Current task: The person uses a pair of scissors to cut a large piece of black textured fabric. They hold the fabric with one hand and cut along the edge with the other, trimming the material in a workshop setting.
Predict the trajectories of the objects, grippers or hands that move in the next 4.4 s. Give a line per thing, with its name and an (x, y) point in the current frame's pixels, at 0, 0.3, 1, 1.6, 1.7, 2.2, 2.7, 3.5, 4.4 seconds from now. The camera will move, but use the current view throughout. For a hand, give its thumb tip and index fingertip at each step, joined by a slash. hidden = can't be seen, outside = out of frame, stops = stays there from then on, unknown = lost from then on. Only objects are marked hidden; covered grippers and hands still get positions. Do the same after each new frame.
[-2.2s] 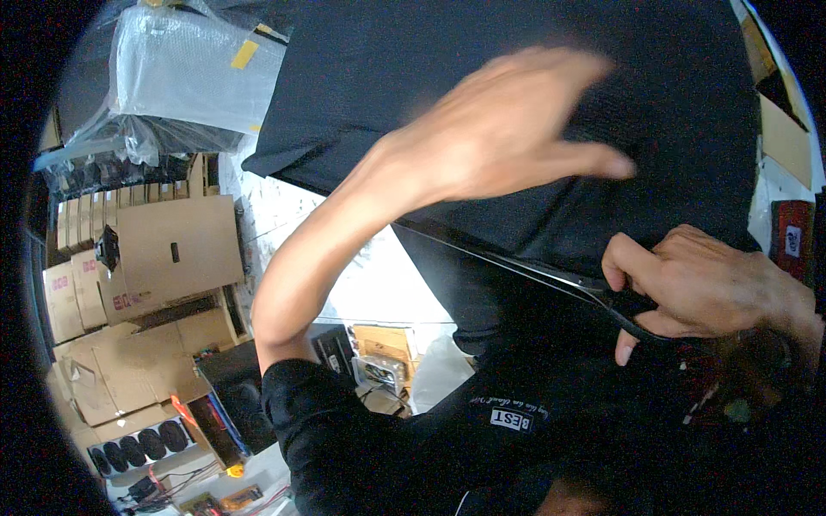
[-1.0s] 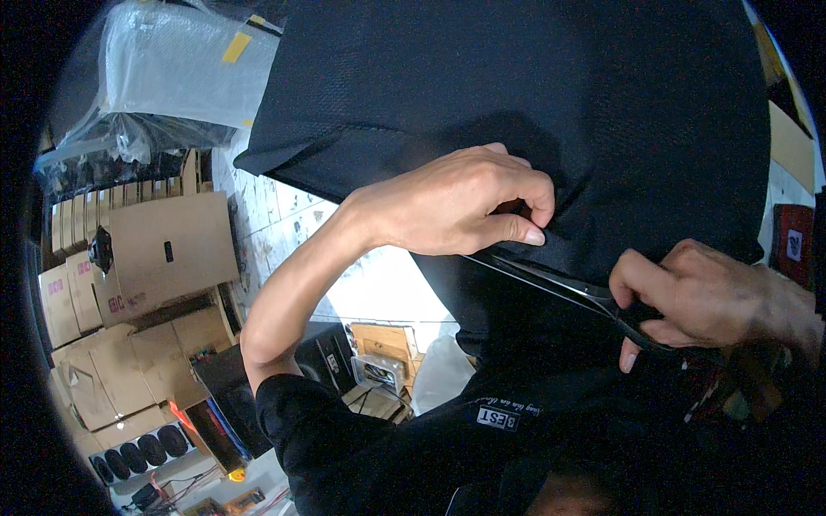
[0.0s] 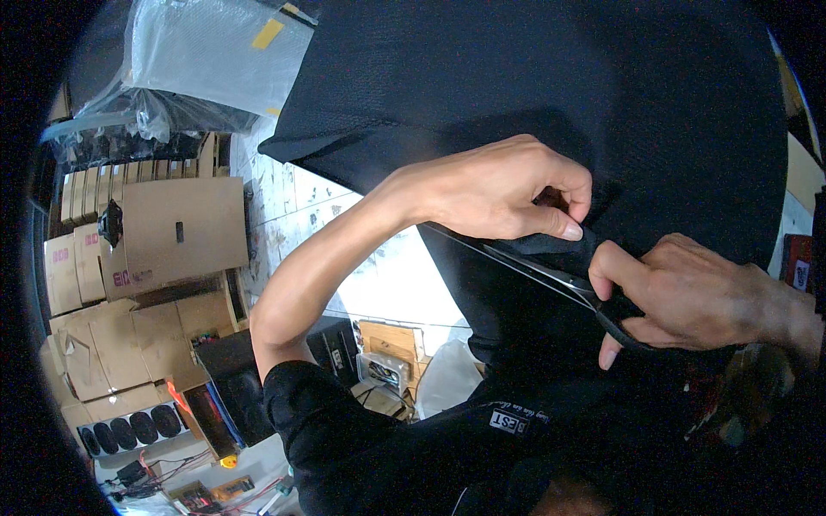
black-handled scissors: (585, 293) (577, 289) (553, 273) (549, 272) (547, 272) (541, 271) (535, 266) (511, 255) (474, 235)
black fabric-covered grille panel: (549, 88) (541, 81) (534, 74) (530, 67) (527, 71) (509, 74) (506, 75) (507, 69) (506, 62)
left hand: (573, 235)/(564, 224) (576, 230)/(567, 212) (586, 216)/(575, 201) (471, 199)/(477, 116) (458, 210)/(466, 135) (473, 196)/(460, 177) (472, 195)/(451, 174) (472, 188)/(441, 172) (477, 181)/(453, 164)
right hand: (610, 355)/(615, 288) (597, 345)/(607, 284) (578, 331)/(586, 264) (567, 337)/(588, 263) (565, 336)/(583, 262) (561, 332)/(571, 265) (553, 322)/(559, 264) (529, 314)/(547, 248) (495, 289)/(512, 237)

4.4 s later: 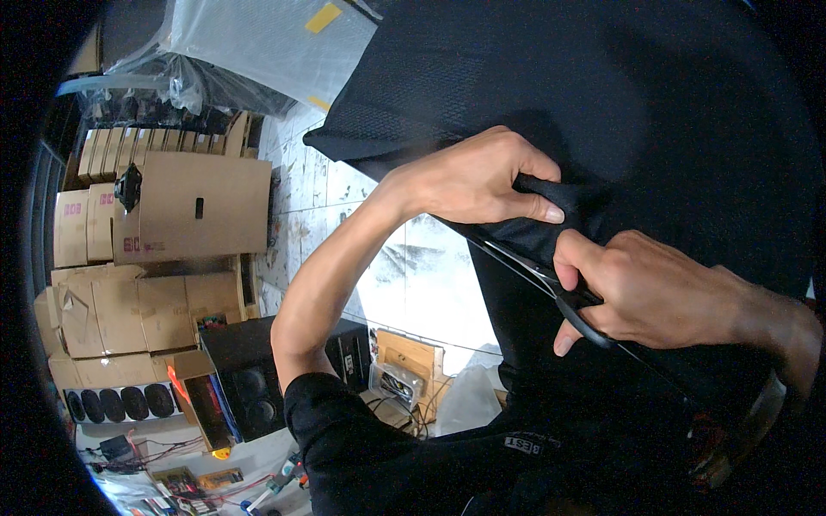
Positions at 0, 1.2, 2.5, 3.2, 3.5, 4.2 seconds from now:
black-handled scissors: (551, 283) (514, 262) (473, 233) (804, 281) hidden (736, 321)
black fabric-covered grille panel: (601, 106) (592, 100) (597, 100) (625, 144) (646, 152) (586, 152)
left hand: (554, 224)/(528, 200) (557, 204)/(542, 196) (567, 163)/(550, 151) (313, 215)/(306, 196) (459, 232)/(482, 230) (617, 336)/(618, 326)
right hand: (566, 341)/(587, 289) (535, 322)/(562, 267) (498, 272)/(511, 229) (770, 328)/(799, 250) unknown

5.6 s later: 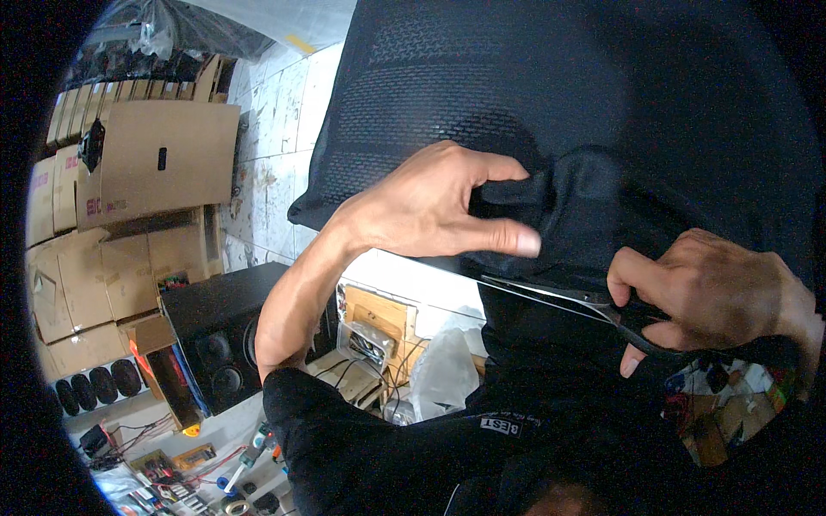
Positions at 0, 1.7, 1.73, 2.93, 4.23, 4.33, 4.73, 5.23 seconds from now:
black-handled scissors: (603, 306) (568, 296) (570, 294) (519, 275) (498, 273) stops
black fabric-covered grille panel: (568, 97) (564, 99) (566, 97) (567, 91) (536, 80) (538, 80) (540, 86) (535, 87)
left hand: (524, 245)/(501, 197) (541, 241)/(479, 208) (541, 240)/(480, 207) (543, 213)/(485, 184) (331, 175)/(334, 165) (326, 137)/(330, 129) (353, 197)/(345, 151) (409, 221)/(408, 192)
right hand: (630, 365)/(635, 295) (604, 353)/(602, 288) (602, 352)/(601, 285) (554, 341)/(561, 267) (530, 335)/(539, 261) stops

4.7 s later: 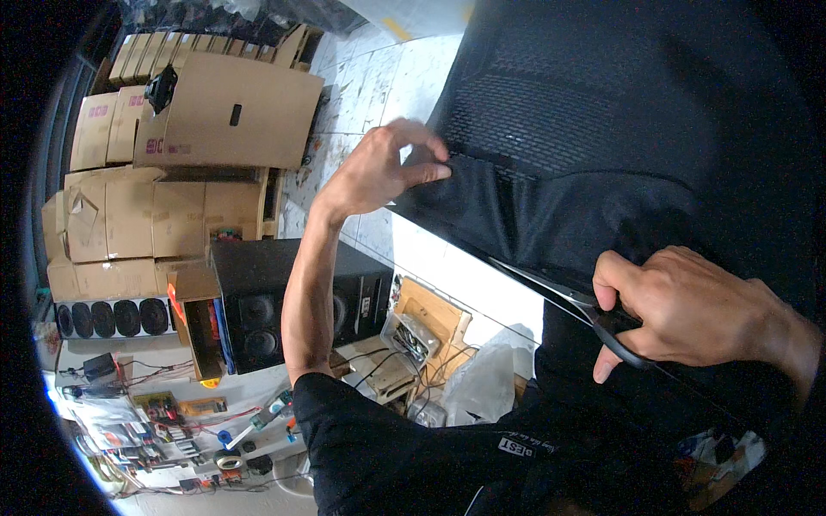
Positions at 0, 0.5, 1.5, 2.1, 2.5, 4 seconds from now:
black-handled scissors: (586, 307) (586, 308) (579, 304) (569, 299) (555, 287) (513, 265)
left hand: (450, 198)/(447, 149) (507, 237)/(510, 207) (529, 251)/(527, 233) (529, 244)/(518, 234) (529, 243)/(525, 232) (542, 206)/(534, 197)
right hand: (601, 375)/(621, 303) (602, 369)/(623, 304) (594, 371)/(614, 302) (582, 365)/(599, 295) (570, 358)/(586, 294) (541, 307)/(553, 260)

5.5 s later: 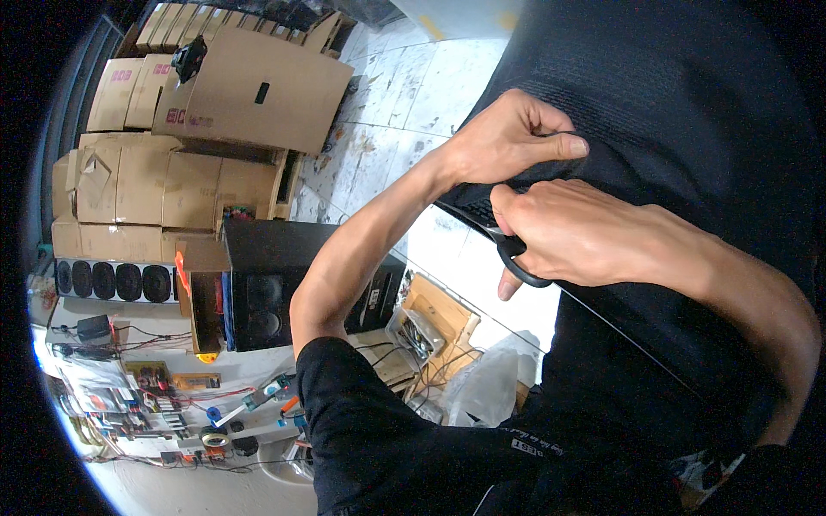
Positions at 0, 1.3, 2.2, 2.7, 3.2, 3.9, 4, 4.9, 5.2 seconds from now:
black-handled scissors: (496, 233) (519, 234) hidden hidden hidden hidden hidden hidden hidden
black fabric-covered grille panel: (678, 155) (691, 134) (683, 178) (754, 226) (759, 184) (784, 152) (784, 124) (746, 261) (706, 301)
left hand: (583, 150)/(558, 166) (545, 100)/(535, 119) (407, 220)/(408, 227) (464, 230)/(469, 215) (641, 228)/(636, 202) (660, 228)/(657, 198) (661, 228)/(658, 198) (628, 357)/(635, 323) (607, 437)/(628, 411)
right hand: (516, 267)/(530, 232) (530, 277)/(563, 231) unknown

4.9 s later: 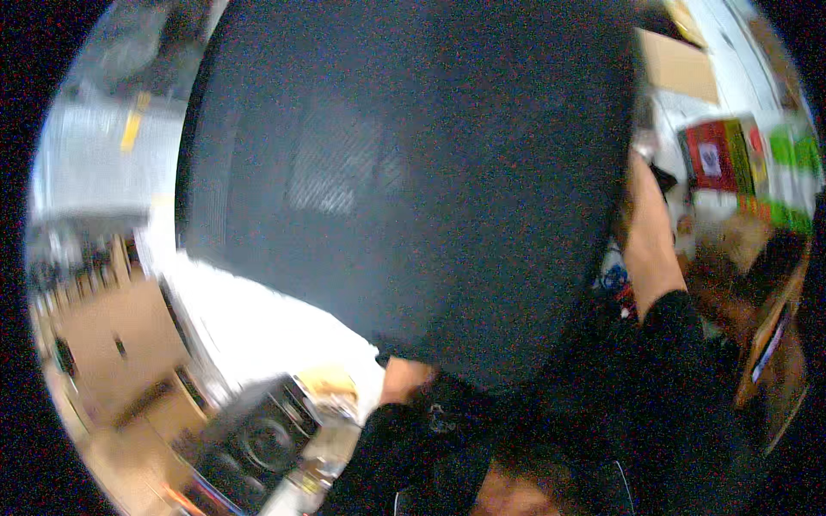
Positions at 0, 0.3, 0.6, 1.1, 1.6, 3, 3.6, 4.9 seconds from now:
black-handled scissors: hidden hidden (685, 165) (646, 404) (616, 394) (571, 372) (560, 376) (552, 351)
black fabric-covered grille panel: (407, 135) (406, 204) (414, 217) (405, 231) (403, 232) (399, 225) (392, 216) (389, 209)
left hand: (424, 294)/(404, 271) (492, 348)/(485, 315) (522, 402)/(535, 357) (531, 382)/(543, 372) (536, 390)/(543, 401) (540, 394)/(542, 404) (544, 397)/(544, 406) (549, 412)/(557, 402)
right hand: (577, 77)/(589, 67) (638, 121)/(635, 106) (684, 209)/(677, 173) (682, 437)/(659, 383) (632, 434)/(613, 384) (591, 409)/(579, 371) (570, 406)/(571, 375) (569, 369)/(563, 338)

